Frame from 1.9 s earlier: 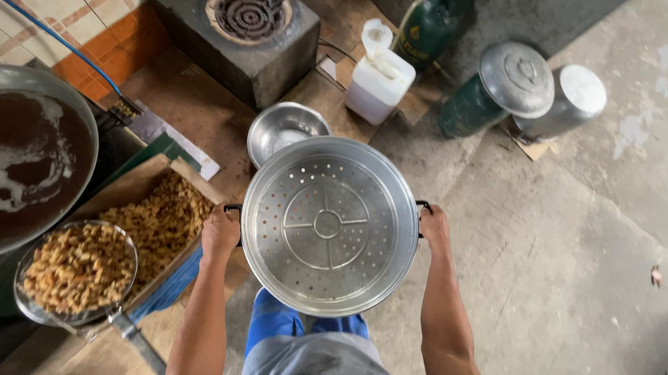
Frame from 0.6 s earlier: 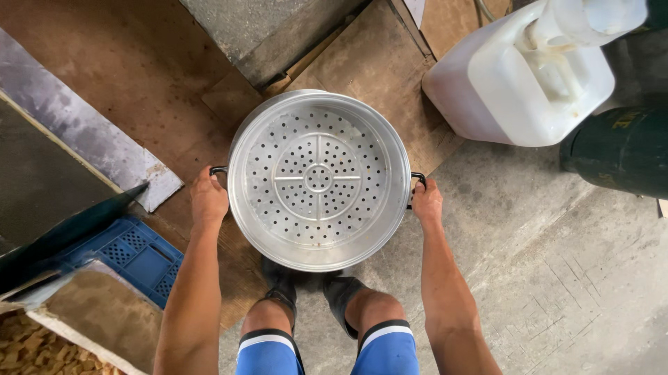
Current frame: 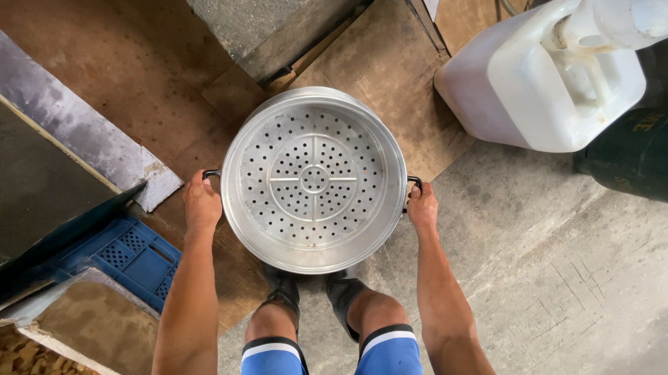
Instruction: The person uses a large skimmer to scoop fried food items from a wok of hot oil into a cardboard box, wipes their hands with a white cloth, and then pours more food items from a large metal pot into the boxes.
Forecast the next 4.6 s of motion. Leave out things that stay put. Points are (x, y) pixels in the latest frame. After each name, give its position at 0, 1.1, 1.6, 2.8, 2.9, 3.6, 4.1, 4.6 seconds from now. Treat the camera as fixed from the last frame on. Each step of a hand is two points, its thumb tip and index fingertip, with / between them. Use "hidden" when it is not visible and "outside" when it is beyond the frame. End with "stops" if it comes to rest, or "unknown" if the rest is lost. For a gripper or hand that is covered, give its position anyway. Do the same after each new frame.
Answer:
perforated aluminium steamer pan with black handles: (314, 183) (312, 185) (204, 215) stops
left hand: (207, 182)/(203, 171) (206, 186)/(194, 176) (134, 320)/(136, 307) outside outside outside outside outside
right hand: (416, 189)/(417, 188) (413, 188)/(418, 184) (389, 221)/(399, 202) outside outside outside outside outside

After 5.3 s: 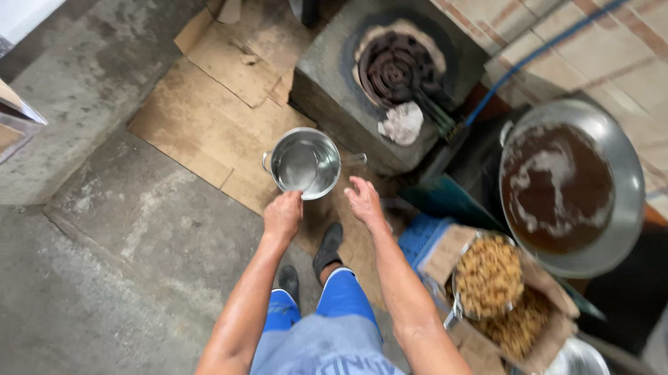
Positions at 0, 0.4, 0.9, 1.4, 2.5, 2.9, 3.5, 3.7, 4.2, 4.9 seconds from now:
fine mesh skimmer with wire handle: (304, 167) (304, 167) (304, 167) (314, 180) (501, 113) (578, 168) (644, 277) (637, 271) (584, 239) (542, 185)
left hand: (301, 201)/(298, 199) (308, 175)/(305, 174) (311, 172)/(309, 172) (316, 172)/(314, 172) (475, 162)/(472, 159) (538, 187)/(532, 184) (566, 203)/(564, 199) (568, 206)/(574, 200) (586, 198)/(582, 195) (560, 171)/(557, 170)
right hand: (349, 190)/(354, 178) (343, 169)/(349, 159) (360, 173)/(362, 159) (357, 204)/(356, 203) (446, 201)/(451, 196) (495, 228)/(501, 227) (566, 308)/(582, 316) (569, 310)/(586, 314) (550, 286)/(562, 288) (513, 232)/(522, 231)

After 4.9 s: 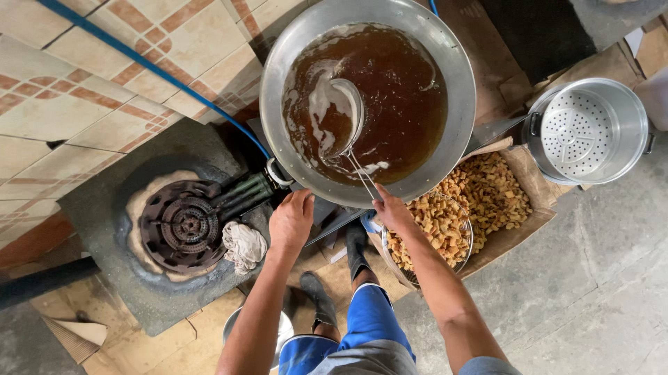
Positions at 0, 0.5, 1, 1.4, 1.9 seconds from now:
fine mesh skimmer with wire handle: (340, 118) (317, 111) (334, 90) (443, 45) (427, 55)
left hand: (310, 197)/(308, 192) (303, 190)/(301, 186) (324, 178)/(321, 174) (347, 162)/(345, 159) (343, 161)/(340, 158)
right hand: (373, 203)/(377, 183) (358, 201)/(364, 181) (378, 194)/(380, 172) (454, 161)/(466, 144) (441, 149)/(450, 129)

